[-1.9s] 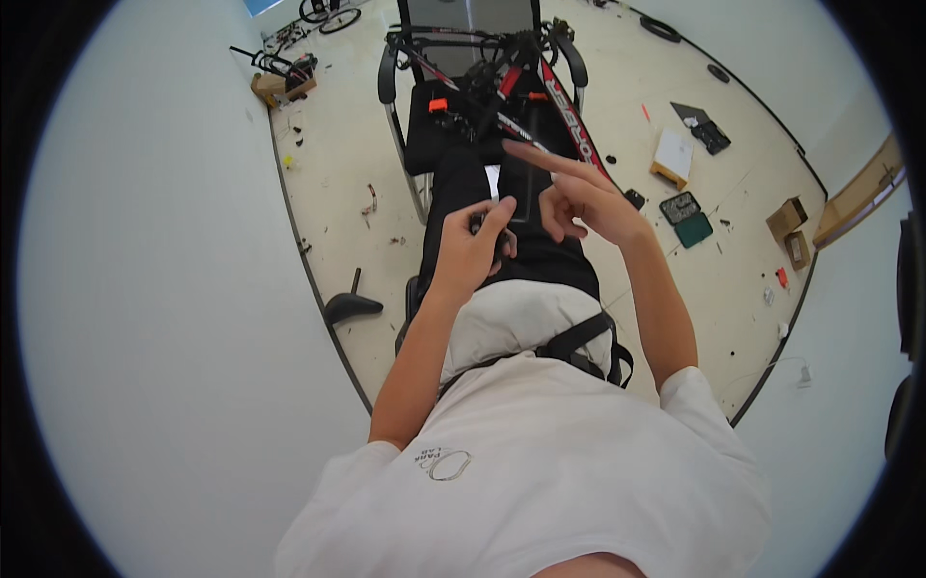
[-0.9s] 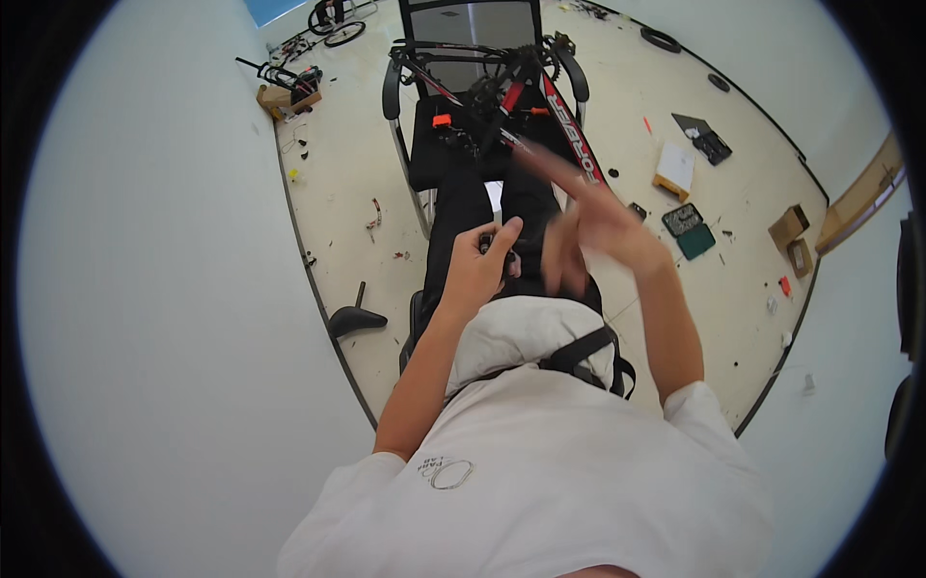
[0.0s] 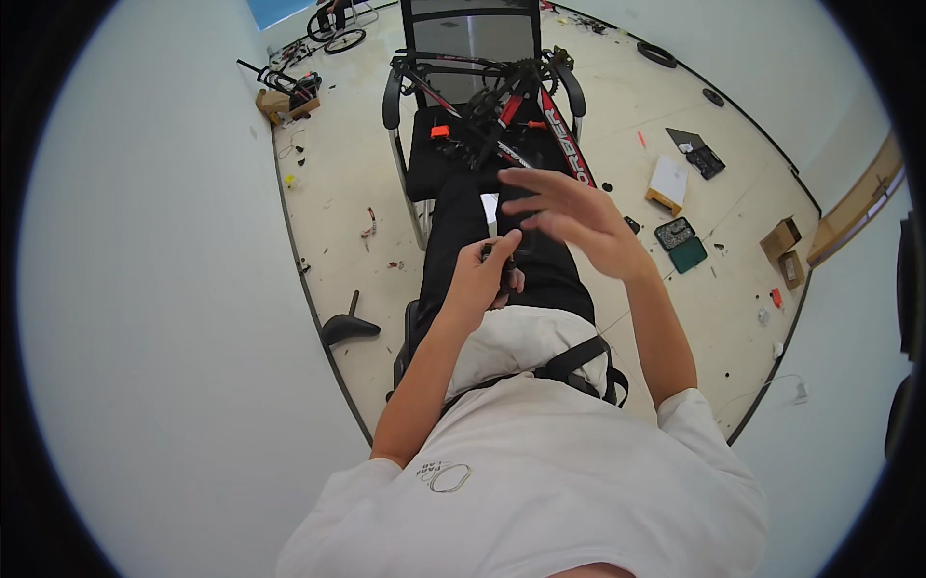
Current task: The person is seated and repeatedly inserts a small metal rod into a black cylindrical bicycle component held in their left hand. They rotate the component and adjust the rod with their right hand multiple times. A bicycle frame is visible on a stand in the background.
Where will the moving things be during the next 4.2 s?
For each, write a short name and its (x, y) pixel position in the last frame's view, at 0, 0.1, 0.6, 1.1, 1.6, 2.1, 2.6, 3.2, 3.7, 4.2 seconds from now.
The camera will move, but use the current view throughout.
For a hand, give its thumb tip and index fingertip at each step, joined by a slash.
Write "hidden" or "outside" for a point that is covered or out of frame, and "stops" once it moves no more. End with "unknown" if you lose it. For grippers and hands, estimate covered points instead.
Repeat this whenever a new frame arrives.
black bicycle stem: (502, 269) (498, 263) (482, 249) (489, 271) (490, 265) (479, 239) (484, 266) (469, 254) stops
L-shaped metal hex key: (531, 231) (521, 247) (500, 289) (517, 278) (506, 245) (505, 227) (501, 262) (520, 279) (516, 300) (498, 267)
left hand: (513, 233)/(512, 262) (507, 226)/(507, 257) (508, 221)/(502, 248) (493, 222)/(505, 259) (494, 234)/(501, 246) (492, 227)/(490, 230) (497, 241)/(498, 267) (489, 232)/(473, 248) (490, 230)/(480, 251) (473, 215)/(479, 247)
right hand: (540, 232)/(512, 192) (532, 244)/(514, 229) (499, 351)/(483, 339) (500, 276)/(515, 264) (517, 260)/(513, 245) (525, 256)/(519, 245) (501, 265)/(501, 259) (515, 239)/(503, 281) (504, 251)/(514, 288) (495, 282)/(499, 308)

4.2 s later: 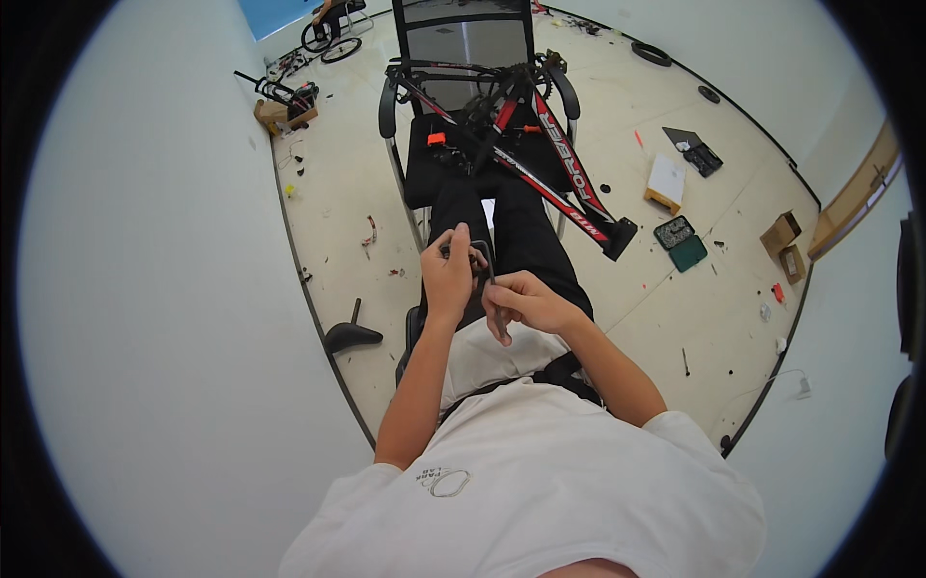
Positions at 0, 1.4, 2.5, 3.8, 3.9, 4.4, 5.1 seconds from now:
L-shaped metal hex key: (491, 272) (505, 269) (507, 246) (507, 255) (500, 242) (490, 222) (513, 265)
left hand: (463, 221)/(471, 253) (481, 229)/(483, 253) (487, 231)/(486, 259) (481, 231)/(484, 253) stops
right hand: (488, 286)/(493, 311) (533, 306)/(485, 306) (519, 230)/(489, 263) (558, 210)/(500, 273) (534, 211)/(494, 257) (536, 197)/(487, 235) (546, 206)/(484, 266)

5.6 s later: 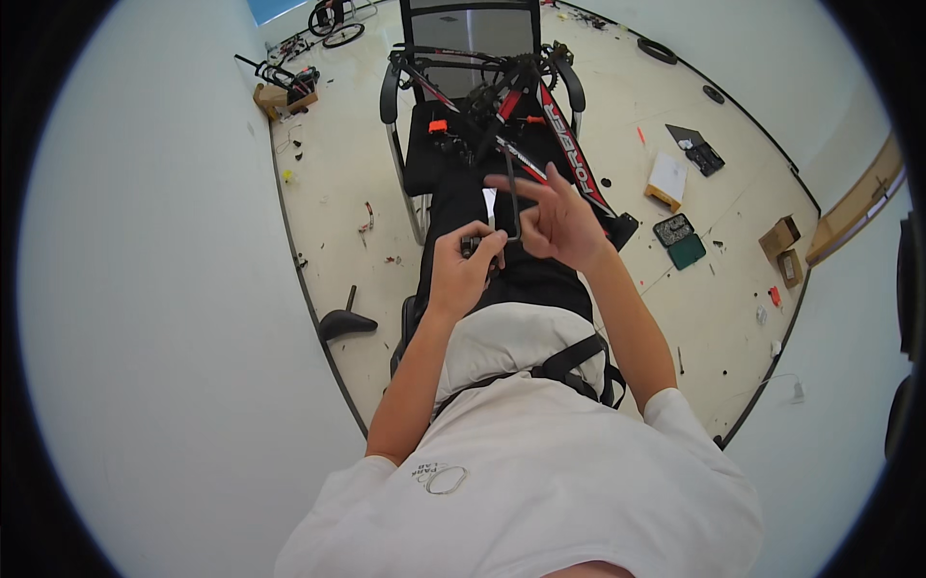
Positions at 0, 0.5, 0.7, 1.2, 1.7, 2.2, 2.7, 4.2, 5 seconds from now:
black bicycle stem: (473, 250) (462, 249) (482, 254) (474, 248) (489, 257) (479, 256) (486, 256) (510, 270) (476, 257)
L-shaped metal hex key: (514, 202) (505, 267) (529, 209) (510, 275) (530, 212) (509, 249) (497, 231) (542, 221) (521, 272)
left hand: (499, 232)/(498, 252) (475, 209)/(481, 240) (503, 223)/(502, 257) (494, 216)/(490, 250) (503, 221)/(501, 258) (472, 207)/(484, 241) (470, 209)/(492, 244) (492, 219)/(505, 260) (497, 232)/(481, 246)
right hand: (552, 162)/(493, 185) (526, 245)/(488, 279) (557, 190)/(507, 215) (540, 316)/(494, 312) (542, 254)/(509, 250) (533, 313)/(494, 281) (546, 277)/(489, 227) (556, 247)/(524, 209) (516, 248)/(518, 292)

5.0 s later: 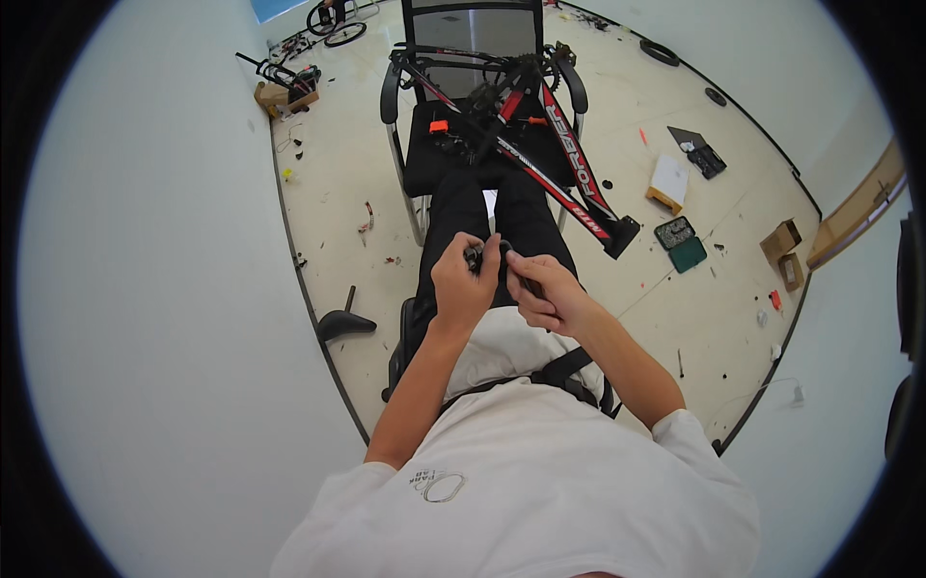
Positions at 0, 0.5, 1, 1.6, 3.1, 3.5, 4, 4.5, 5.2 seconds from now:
black bicycle stem: (476, 260) (484, 253) (509, 274) (503, 279) (514, 291) (521, 291) (512, 282) (503, 274) (495, 276)
L-shaped metal hex key: (522, 276) (520, 293) (500, 289) (493, 263) (558, 252) (554, 262) (516, 298) (541, 249) (518, 247)
left hand: (498, 235)/(482, 249) (506, 231)/(511, 243) (512, 236)/(514, 265) (506, 239)/(511, 263) (520, 246)/(528, 269) (540, 260)/(534, 275) (530, 268)/(527, 285) (524, 256)/(513, 278) (495, 233)/(511, 260)
right hand: (518, 252)/(518, 296) (522, 276)/(515, 291) (512, 285)/(526, 260) (506, 270)/(508, 260) (578, 171)/(581, 210) (570, 186)/(575, 217) (507, 286)/(510, 282) (548, 207)/(540, 202) (505, 254)/(539, 244)

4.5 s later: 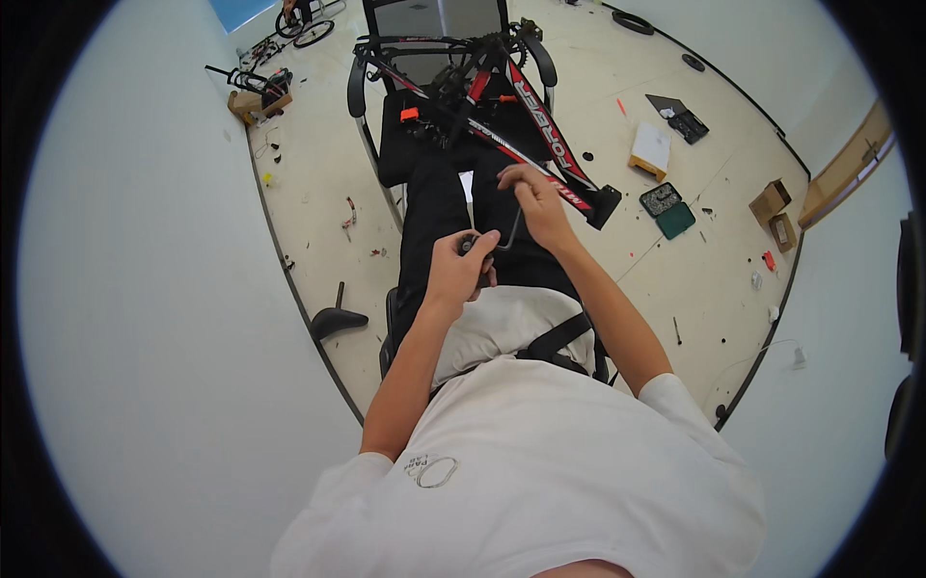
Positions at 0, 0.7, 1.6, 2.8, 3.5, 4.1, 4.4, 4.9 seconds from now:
black bicycle stem: (477, 254) (470, 257) (487, 249) (496, 244) (435, 230) (446, 242) (464, 253) (439, 232)
L-shaped metal hex key: (515, 225) (491, 226) (526, 242) (538, 187) (469, 228) (486, 225) (496, 222) (469, 240)
left hand: (497, 234)/(487, 257) (465, 214)/(484, 239) (510, 250)/(508, 253) (509, 227)/(504, 257) (450, 210)/(452, 228) (467, 225)/(471, 239) (486, 236)/(485, 247) (449, 207)/(450, 239)
right hand: (518, 182)/(510, 178) (478, 234)/(512, 220) (517, 164)/(542, 191) (510, 164)/(524, 196) (485, 233)/(464, 240) (498, 179)/(473, 191) (504, 185)/(472, 215) (482, 233)/(467, 262)

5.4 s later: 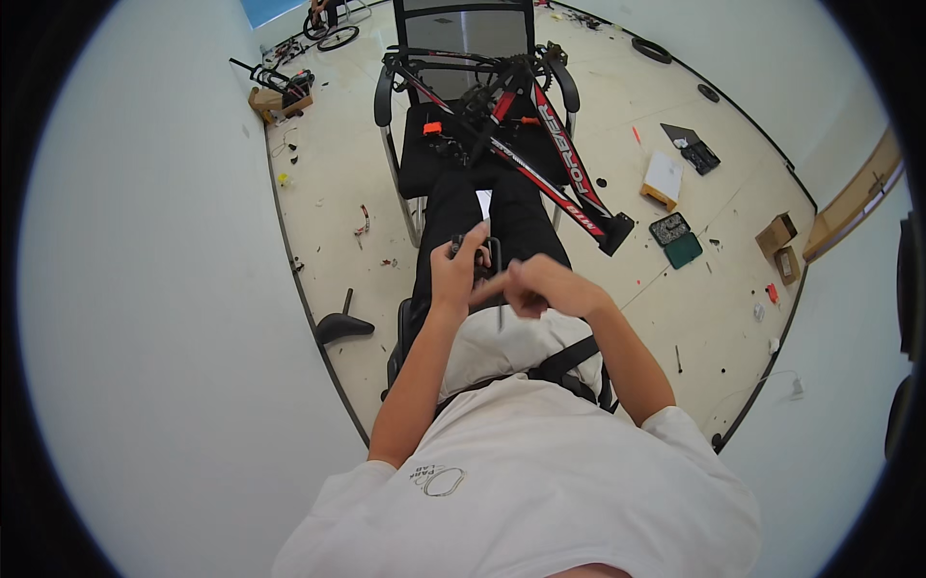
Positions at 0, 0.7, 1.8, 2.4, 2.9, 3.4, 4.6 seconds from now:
L-shaped metal hex key: (499, 279) (488, 250) (505, 274) (510, 227) (504, 263) (497, 285) (505, 261)
left hand: (484, 228)/(480, 258) (474, 224)/(472, 253) (486, 234)/(480, 255) (500, 243)/(491, 263) (486, 228)/(479, 257) (488, 227)/(479, 259) (496, 230)/(486, 260)
right hand: (510, 256)/(486, 302) (507, 254)/(482, 259) (517, 301)/(495, 301) (521, 243)/(496, 224) (515, 271)/(488, 305) (526, 317)/(489, 306) (517, 284)/(502, 288)

